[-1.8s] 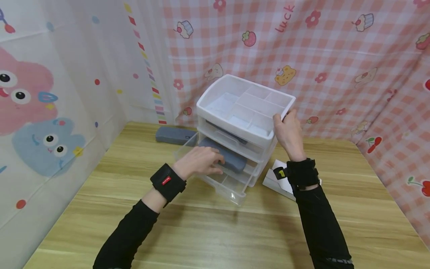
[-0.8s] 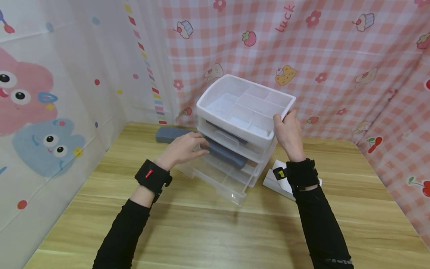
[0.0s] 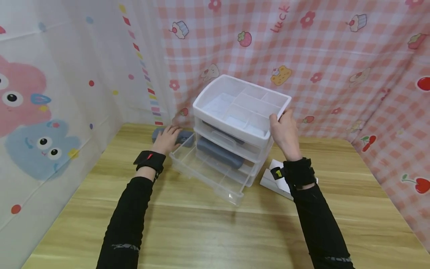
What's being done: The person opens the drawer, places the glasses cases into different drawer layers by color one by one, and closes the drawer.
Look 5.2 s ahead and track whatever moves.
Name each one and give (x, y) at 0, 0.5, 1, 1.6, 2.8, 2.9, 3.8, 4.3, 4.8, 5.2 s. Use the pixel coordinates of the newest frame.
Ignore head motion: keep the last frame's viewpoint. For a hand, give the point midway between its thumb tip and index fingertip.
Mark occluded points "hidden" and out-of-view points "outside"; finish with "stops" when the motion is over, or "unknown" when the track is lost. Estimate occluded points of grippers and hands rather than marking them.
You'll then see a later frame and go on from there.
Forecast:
gray glasses case: (173, 136) (174, 137) (171, 142) (171, 146) (174, 134) (180, 136) (212, 159) (213, 166) stops
left hand: (182, 136) (179, 139) (178, 140) (175, 146) (179, 135) (183, 138) (213, 160) (213, 166) stops

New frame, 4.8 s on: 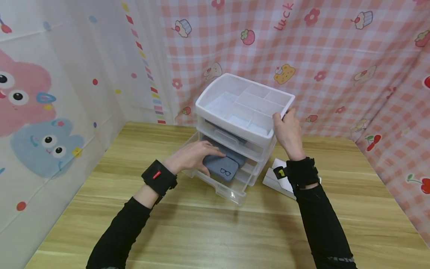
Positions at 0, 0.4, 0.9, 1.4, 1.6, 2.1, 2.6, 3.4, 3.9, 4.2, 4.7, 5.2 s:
gray glasses case: (216, 165) (215, 165) (213, 164) (213, 164) (213, 164) (216, 159) (222, 151) hidden hidden hidden hidden hidden
clear plastic middle drawer: (213, 170) (213, 170) (213, 170) (213, 170) (212, 170) (214, 165) (222, 158) (228, 154) stops
left hand: (216, 166) (218, 162) (210, 165) (203, 179) (205, 179) (207, 171) (216, 161) (224, 152) (223, 152) (220, 148) (203, 98) (205, 100)

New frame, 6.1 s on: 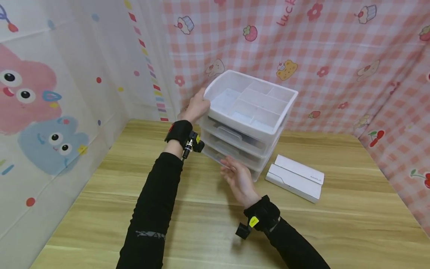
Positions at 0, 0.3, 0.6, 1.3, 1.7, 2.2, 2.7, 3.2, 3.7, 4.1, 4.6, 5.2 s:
clear plastic bottom drawer: (230, 163) (230, 163) (230, 162) (227, 167) (219, 174) (216, 178) stops
right hand: (226, 157) (224, 165) (228, 162) (219, 168) (211, 179) (205, 188) (199, 187) (235, 181) (274, 173) (283, 176) (285, 178) (286, 182)

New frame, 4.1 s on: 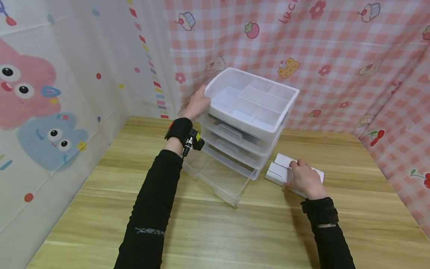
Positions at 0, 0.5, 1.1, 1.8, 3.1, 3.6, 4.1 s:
white glasses case: (293, 181) (293, 181) (292, 185) (281, 185) (221, 161) (218, 168) (217, 167)
right hand: (283, 175) (285, 177) (286, 181) (275, 181) (220, 161) (215, 167) (214, 165)

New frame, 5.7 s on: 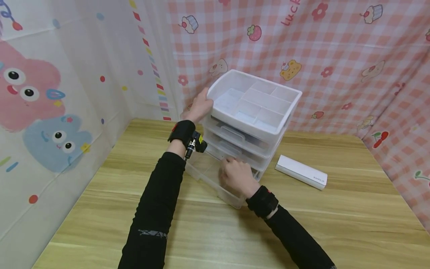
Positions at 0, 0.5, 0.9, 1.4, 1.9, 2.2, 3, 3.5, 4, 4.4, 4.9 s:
white glasses case: (302, 172) (302, 172) (302, 172) (302, 172) (301, 171) (302, 174) (300, 172) (272, 172) (237, 165) (220, 163) (217, 168)
right hand: (223, 168) (244, 170) (268, 169) (288, 164) (292, 169) (295, 171) (292, 171) (265, 172) (235, 165) (220, 166) (216, 172)

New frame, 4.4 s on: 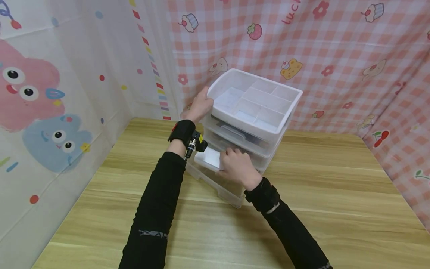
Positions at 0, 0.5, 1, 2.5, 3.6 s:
clear plastic bottom drawer: (218, 178) (218, 178) (218, 178) (219, 175) (228, 165)
right hand: (220, 166) (216, 172) (211, 170) (213, 172) (227, 161)

